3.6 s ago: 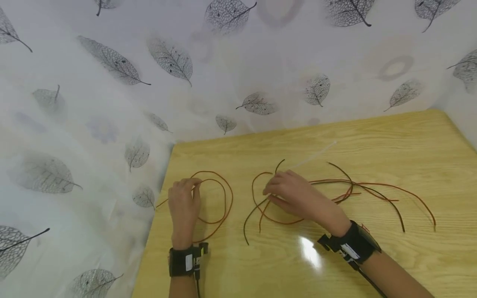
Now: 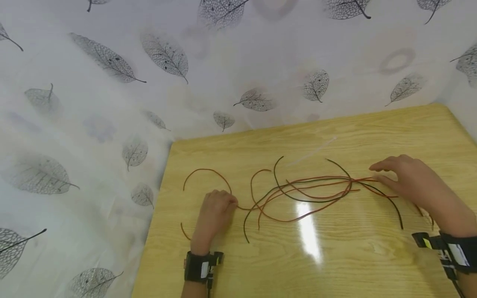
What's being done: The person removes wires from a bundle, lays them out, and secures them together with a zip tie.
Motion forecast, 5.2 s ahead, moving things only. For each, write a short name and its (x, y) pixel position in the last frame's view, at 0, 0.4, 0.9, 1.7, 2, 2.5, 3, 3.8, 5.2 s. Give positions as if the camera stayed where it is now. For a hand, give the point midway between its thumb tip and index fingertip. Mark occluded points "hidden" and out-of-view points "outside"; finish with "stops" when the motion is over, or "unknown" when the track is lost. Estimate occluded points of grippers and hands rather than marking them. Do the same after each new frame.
red wire: (230, 189) (230, 189) (224, 188) (232, 169) (241, 177) (259, 169) (306, 177) (309, 187) (308, 189)
left hand: (234, 204) (223, 210) (211, 205) (220, 179) (221, 183) (218, 186) (249, 192) (257, 205) (250, 202)
right hand: (374, 175) (330, 174) (289, 189) (252, 174) (256, 168) (300, 154) (362, 165) (361, 184) (342, 147)

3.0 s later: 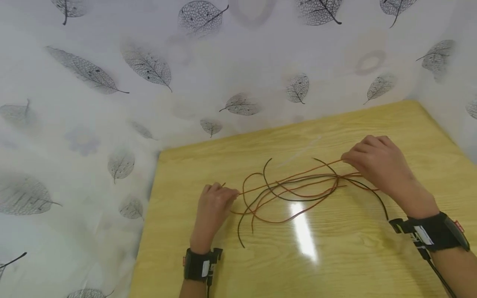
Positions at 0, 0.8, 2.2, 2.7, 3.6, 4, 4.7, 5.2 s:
red wire: (292, 176) (297, 187) (296, 188) hidden hidden hidden hidden hidden
white zip tie: (299, 151) (299, 151) (301, 149) (306, 167) (324, 213) (324, 224) (322, 212) (318, 205)
left hand: (238, 195) (247, 207) (240, 205) (248, 204) (258, 206) (258, 206) (264, 202) (263, 203)
right hand: (343, 161) (345, 179) (325, 146) (325, 170) (344, 215) (338, 236) (332, 216) (332, 203)

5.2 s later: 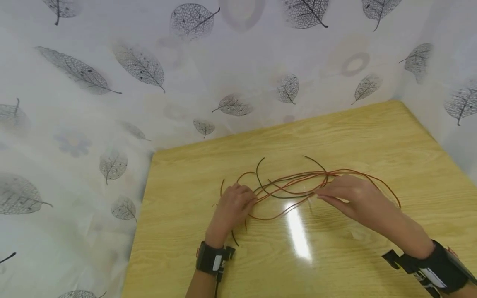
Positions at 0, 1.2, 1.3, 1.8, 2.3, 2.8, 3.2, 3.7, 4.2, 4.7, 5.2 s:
white zip tie: (306, 198) (299, 199) (300, 201) (304, 201) (308, 203) (305, 200) (303, 196) (297, 198) (294, 199) stops
left hand: (256, 201) (256, 200) (256, 200) (255, 201) (255, 201) (256, 201) (258, 196) (275, 190) (277, 177) stops
right hand: (320, 198) (322, 198) (324, 199) (325, 207) (325, 214) (320, 205) (316, 197) (312, 200) (308, 199) (307, 198) (300, 201)

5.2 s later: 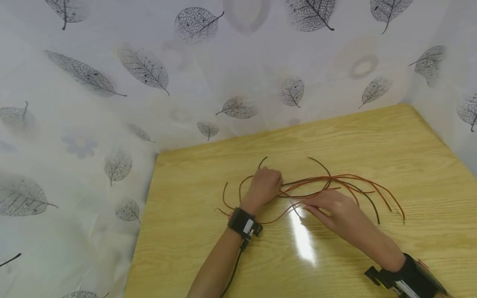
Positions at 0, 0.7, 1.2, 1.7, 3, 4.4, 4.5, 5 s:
white zip tie: (294, 204) (291, 202) (289, 198) (288, 190) (289, 191) (289, 190) (289, 189) (288, 178)
bundle of red and black wires: (302, 186) (301, 184) (295, 189) stops
right hand: (303, 207) (297, 203) (288, 188) (286, 179) (288, 181) (288, 174) (288, 172) (291, 160)

